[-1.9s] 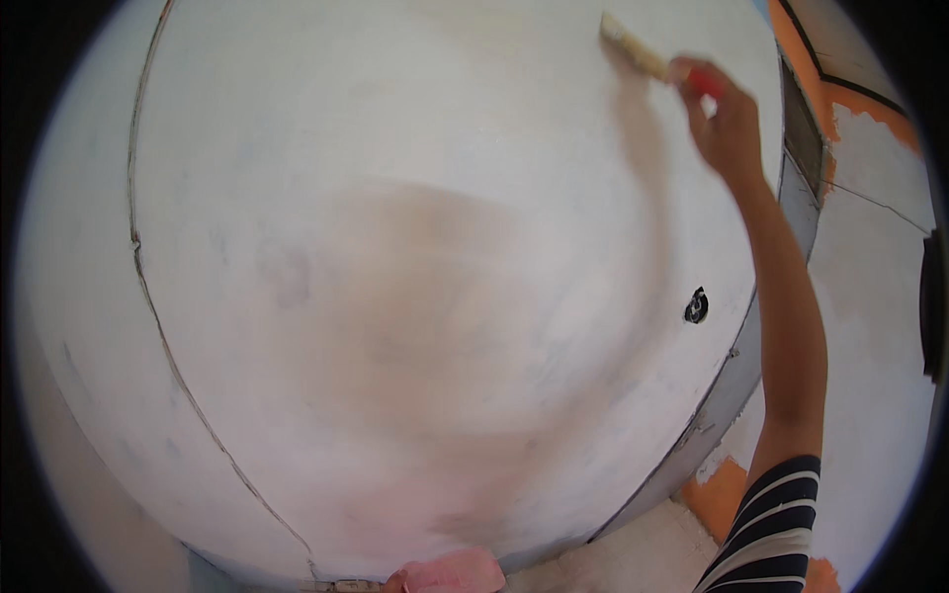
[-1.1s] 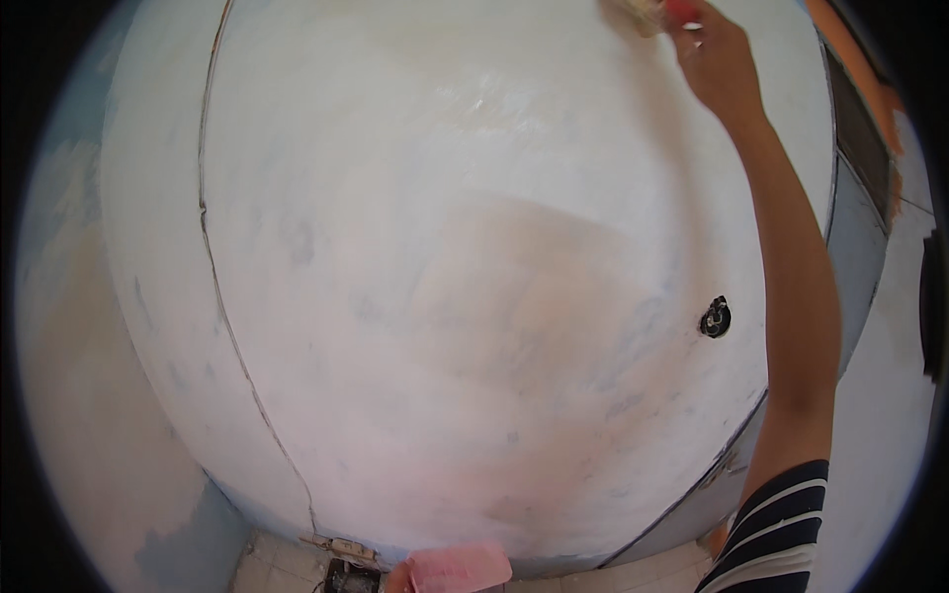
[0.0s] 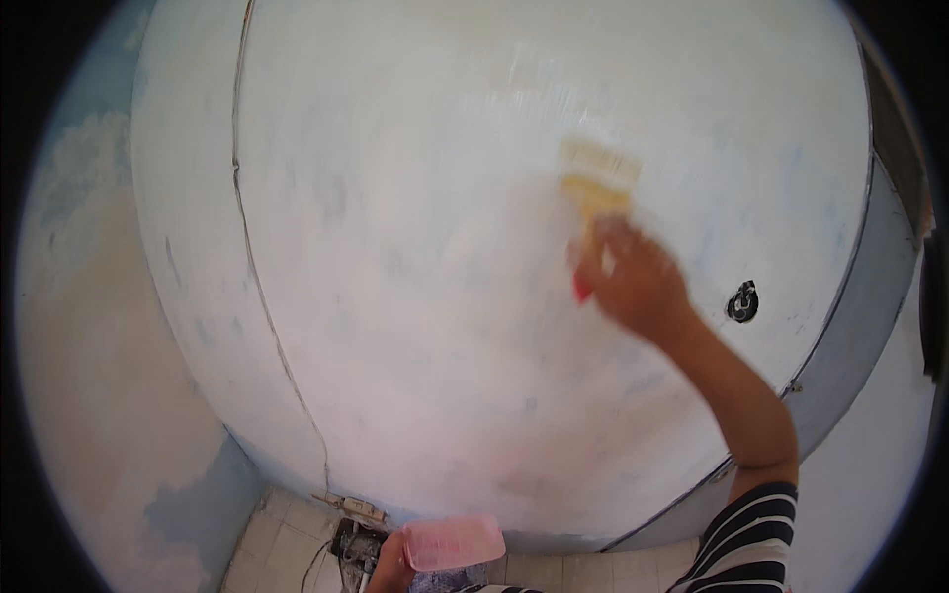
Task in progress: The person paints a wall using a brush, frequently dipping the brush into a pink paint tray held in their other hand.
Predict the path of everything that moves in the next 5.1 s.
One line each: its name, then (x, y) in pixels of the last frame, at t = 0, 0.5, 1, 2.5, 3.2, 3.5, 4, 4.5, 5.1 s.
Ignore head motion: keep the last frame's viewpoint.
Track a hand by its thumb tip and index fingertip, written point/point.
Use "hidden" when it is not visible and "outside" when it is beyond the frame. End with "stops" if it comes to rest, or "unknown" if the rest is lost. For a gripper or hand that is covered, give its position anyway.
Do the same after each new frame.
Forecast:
paintbrush with red-tipped wooden handle: (596, 205) (538, 464) (467, 485) (339, 476) (346, 459) (320, 490) (322, 483) (344, 481) (356, 480)
pink plastic paint tray: (452, 543) (435, 516) (396, 478) (338, 460) (337, 480) (332, 475) (337, 480) (336, 485) (340, 491)
left hand: (406, 527)/(430, 524) (387, 521)/(391, 504) (391, 511)/(350, 473) (307, 465)/(308, 436) (303, 469)/(312, 450) (292, 458)/(308, 450) (300, 469)/(311, 454) (303, 478)/(311, 455) (308, 494)/(311, 462)
right hand: (598, 261)/(586, 246) (580, 469)/(583, 457) (510, 489)/(522, 481) (350, 482)/(356, 481) (357, 466)/(361, 467) (333, 495)/(334, 494) (335, 486)/(337, 487) (352, 491)/(357, 489) (368, 490)/(371, 497)

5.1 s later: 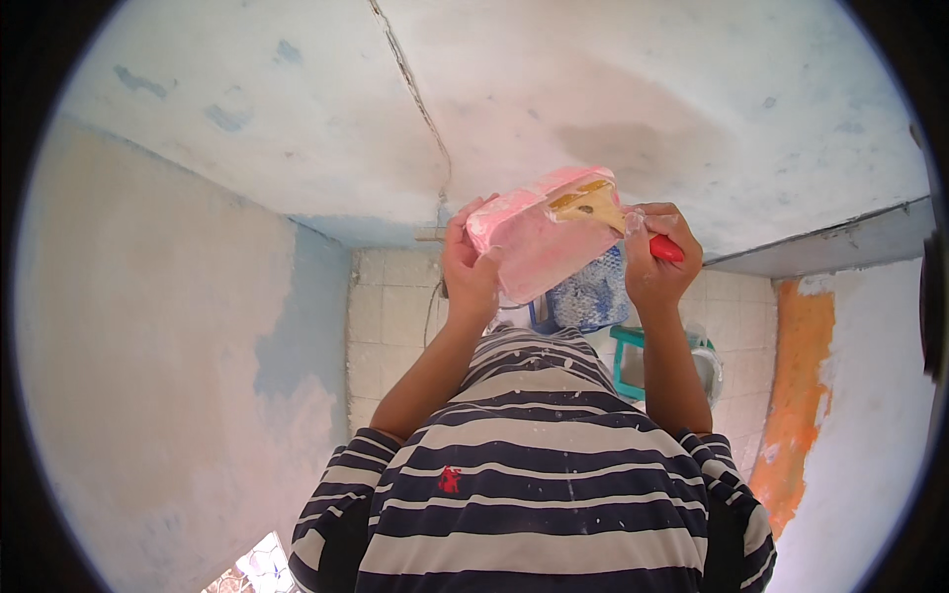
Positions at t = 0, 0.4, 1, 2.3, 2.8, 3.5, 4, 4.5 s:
paintbrush with red-tipped wooden handle: (605, 209) (621, 244) (669, 245) (700, 231) (664, 225) (738, 148) hidden hidden
pink plastic paint tray: (546, 231) (574, 230) (628, 223) (646, 224) (624, 234) (549, 205) (553, 203) (528, 184)
left hand: (500, 253)/(483, 203) (529, 256)/(503, 201) (603, 256)/(552, 203) (628, 256)/(573, 215) (605, 263)/(564, 231) (497, 214)/(492, 194) (483, 190)/(504, 181) (464, 179)/(500, 174)
right hand: (629, 221)/(638, 231) (644, 234)/(652, 244) (687, 241)/(696, 243) (728, 228)/(729, 234) (691, 215)/(698, 213) (781, 177)/(772, 160) unknown

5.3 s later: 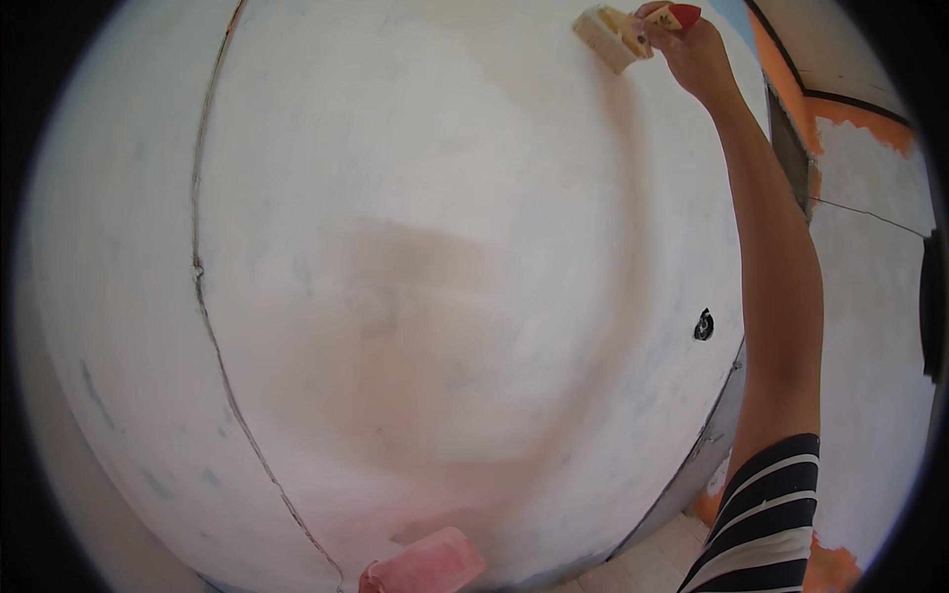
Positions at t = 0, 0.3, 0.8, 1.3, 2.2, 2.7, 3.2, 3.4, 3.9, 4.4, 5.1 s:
paintbrush with red-tipped wooden handle: (632, 33) (585, 154) (633, 33) (592, 110) (688, 33) (557, 224) (546, 184) (543, 225) (541, 278) (658, 16) (655, 109)
pink plastic paint tray: (427, 565) (418, 568) (431, 573) (438, 579) (476, 591) (496, 592) (466, 589) (456, 580) (447, 580) (427, 585) (458, 586)
left hand: (360, 578)/(388, 570) (359, 580)/(385, 573) (374, 587)/(390, 575) outside/(399, 579) outside outside outside outside/(414, 590) (398, 592)/(401, 581) outside/(379, 583) (408, 591)/(421, 585)
right hand: (645, 32)/(645, 33) (598, 170)/(599, 167) (640, 47)/(637, 38) (608, 97)/(601, 85) (669, 28)/(668, 27) (577, 224)/(562, 202) (571, 201)/(552, 191) (567, 216)/(559, 207) (571, 276)/(563, 271) (654, 28)/(653, 29) (676, 95)/(667, 86)

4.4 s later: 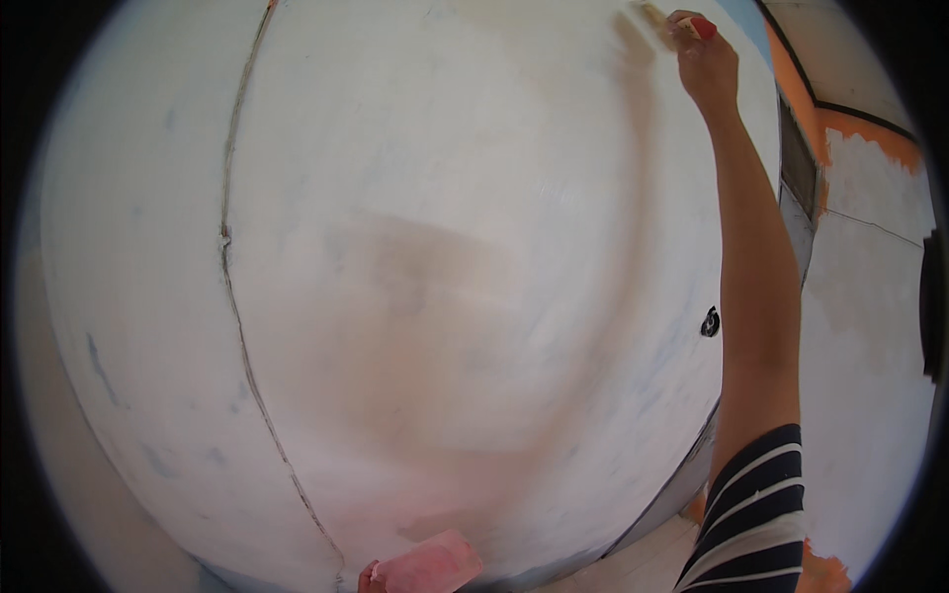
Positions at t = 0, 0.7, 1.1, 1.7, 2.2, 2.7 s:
paintbrush with red-tipped wooden handle: (670, 25) (663, 109) (618, 225) (590, 548) (618, 540) outside
pink plastic paint tray: (427, 565) (457, 567) (487, 573) (535, 584) (531, 573) outside
left hand: (382, 574)/(379, 563) (407, 572)/(420, 566) (441, 587)/(449, 575) outside/(511, 583) (497, 586)/(482, 573) outside
right hand: (666, 36)/(665, 37) (683, 98)/(675, 89) (626, 257)/(624, 244) (610, 533)/(606, 531) (643, 535)/(639, 529) outside

